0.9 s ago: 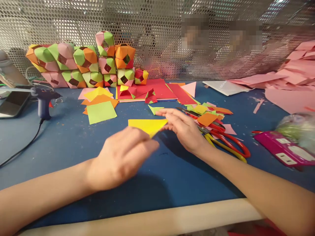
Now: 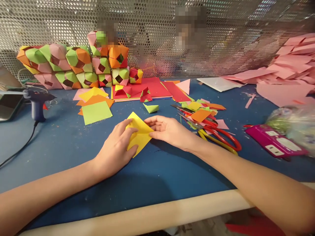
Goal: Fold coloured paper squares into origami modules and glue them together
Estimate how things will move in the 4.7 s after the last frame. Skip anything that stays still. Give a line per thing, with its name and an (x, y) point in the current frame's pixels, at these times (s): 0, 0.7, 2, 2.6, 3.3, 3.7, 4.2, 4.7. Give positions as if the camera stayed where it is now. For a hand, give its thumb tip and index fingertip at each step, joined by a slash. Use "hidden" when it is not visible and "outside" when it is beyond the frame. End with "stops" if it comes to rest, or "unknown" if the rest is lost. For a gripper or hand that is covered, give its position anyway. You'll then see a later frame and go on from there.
yellow paper square: (138, 133) (142, 135) (141, 147) stops
left hand: (134, 144)/(139, 133) (130, 132)/(128, 118) (124, 137)/(128, 139) (123, 136)/(129, 139) (124, 136)/(129, 140) (122, 137)/(129, 140) stops
right hand: (148, 135)/(144, 123) (148, 132)/(147, 114) (150, 146)/(147, 149) (149, 152)/(152, 157) (151, 155)/(156, 161) (152, 154)/(157, 161) (153, 156)/(155, 162) (155, 157)/(156, 164)

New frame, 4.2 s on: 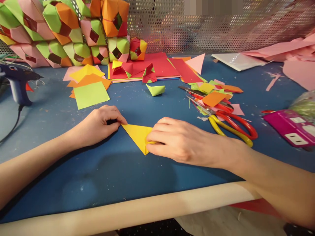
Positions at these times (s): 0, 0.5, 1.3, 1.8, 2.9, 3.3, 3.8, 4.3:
yellow paper square: (141, 136) (141, 136) (141, 133) (140, 130) (152, 133) stops
left hand: (118, 123)/(127, 126) (118, 123)/(127, 126) (144, 168)/(146, 167) (147, 146)/(146, 151) (150, 145)/(151, 144) stops
right hand: (154, 145)/(156, 151) (157, 146)/(157, 153) (160, 152)/(163, 158) (150, 131)/(144, 130) (175, 128)/(172, 133) (177, 127)/(172, 135) (174, 128)/(161, 132) (181, 121)/(171, 130)

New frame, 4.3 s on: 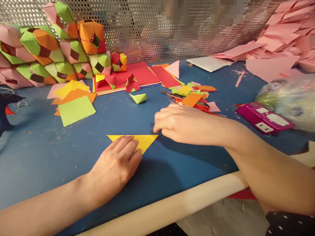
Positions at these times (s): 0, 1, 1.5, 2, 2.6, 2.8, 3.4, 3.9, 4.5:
yellow paper square: (140, 142) (120, 137) (134, 145) (134, 146) (134, 142) (130, 126) (132, 115) (133, 122) (132, 133)
left hand: (138, 155)/(141, 156) (139, 157)/(141, 157) (125, 152)/(127, 151) (129, 152)/(117, 149) (125, 139)/(131, 135) (123, 128)/(125, 121) (129, 121)/(128, 120) (131, 121)/(131, 131) (123, 108)/(125, 114)
right hand: (163, 127)/(156, 137) (144, 146)/(132, 138) (151, 145)/(147, 148) (155, 143)/(154, 148) (149, 122)/(149, 126) (156, 105)/(161, 120) (143, 116)/(142, 117) (140, 124)/(145, 130) (138, 129)/(143, 135)

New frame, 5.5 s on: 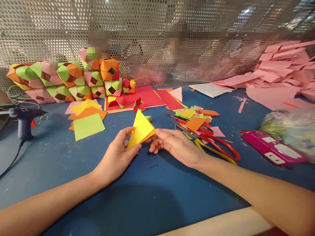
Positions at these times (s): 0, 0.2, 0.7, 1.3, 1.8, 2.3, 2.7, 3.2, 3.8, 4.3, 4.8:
yellow paper square: (141, 129) (142, 130) (138, 134) (143, 142) (145, 146) (146, 150) (146, 153) (146, 154) (143, 147) (144, 142) (145, 148)
left hand: (141, 144)/(138, 130) (139, 141)/(138, 129) (133, 138)/(130, 131) (136, 144)/(132, 129) (130, 149)/(136, 127) (131, 150)/(139, 130) (131, 152)/(141, 132) (130, 153)/(141, 136) (134, 144)/(135, 139) (130, 141)/(129, 133) (127, 148)/(136, 131)
right hand: (156, 131)/(146, 138) (154, 132)/(148, 138) (157, 129)/(157, 139) (153, 134)/(151, 128) (152, 143)/(146, 128) (153, 141)/(141, 134) (151, 142)/(141, 139) (150, 144)/(144, 140) (153, 139)/(147, 127) (154, 141)/(148, 125) (155, 147)/(143, 131)

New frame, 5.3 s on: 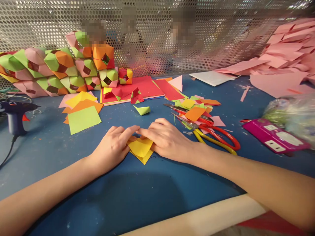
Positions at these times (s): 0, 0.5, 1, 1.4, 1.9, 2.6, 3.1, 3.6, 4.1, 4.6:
yellow paper square: (141, 147) (141, 139) (141, 141) (138, 137) (141, 144) (142, 153) (143, 152) (143, 154) stops
left hand: (126, 142)/(139, 129) (130, 136)/(133, 127) (135, 139)/(134, 134) (131, 135)/(130, 130) (135, 135)/(137, 136) (142, 141)/(142, 149) (141, 144)/(138, 152) (138, 143)/(134, 153) (139, 143)/(134, 153) (133, 143)/(146, 145)
right hand: (149, 138)/(137, 132) (150, 133)/(144, 120) (148, 131)/(147, 120) (149, 127)/(148, 119) (147, 130)/(148, 130) (145, 147)/(144, 140) (149, 140)/(148, 139) (147, 141)/(146, 142) (145, 141)/(146, 142) (152, 143)/(141, 149)

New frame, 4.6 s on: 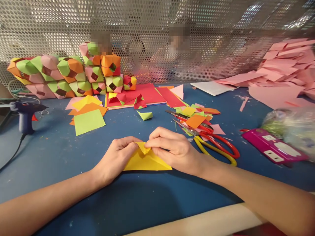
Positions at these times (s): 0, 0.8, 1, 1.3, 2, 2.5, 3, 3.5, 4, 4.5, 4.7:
left hand: (137, 145)/(149, 148) (143, 149)/(148, 150) (141, 150)/(146, 150) (135, 153)/(144, 150) (144, 149)/(149, 150) (146, 147)/(147, 152) (142, 143)/(145, 140) (144, 143)/(151, 144) (145, 145)/(149, 145) (143, 146)/(148, 147) (145, 149)/(150, 150)
right hand: (155, 146)/(144, 151) (151, 147)/(145, 144) (150, 146)/(147, 148) (151, 146)/(149, 149) (151, 147)/(148, 150) (150, 147)/(144, 143) (151, 143)/(149, 146) (153, 143)/(151, 147) (152, 143)/(150, 147) (152, 142)/(148, 147) (150, 147)/(149, 150)

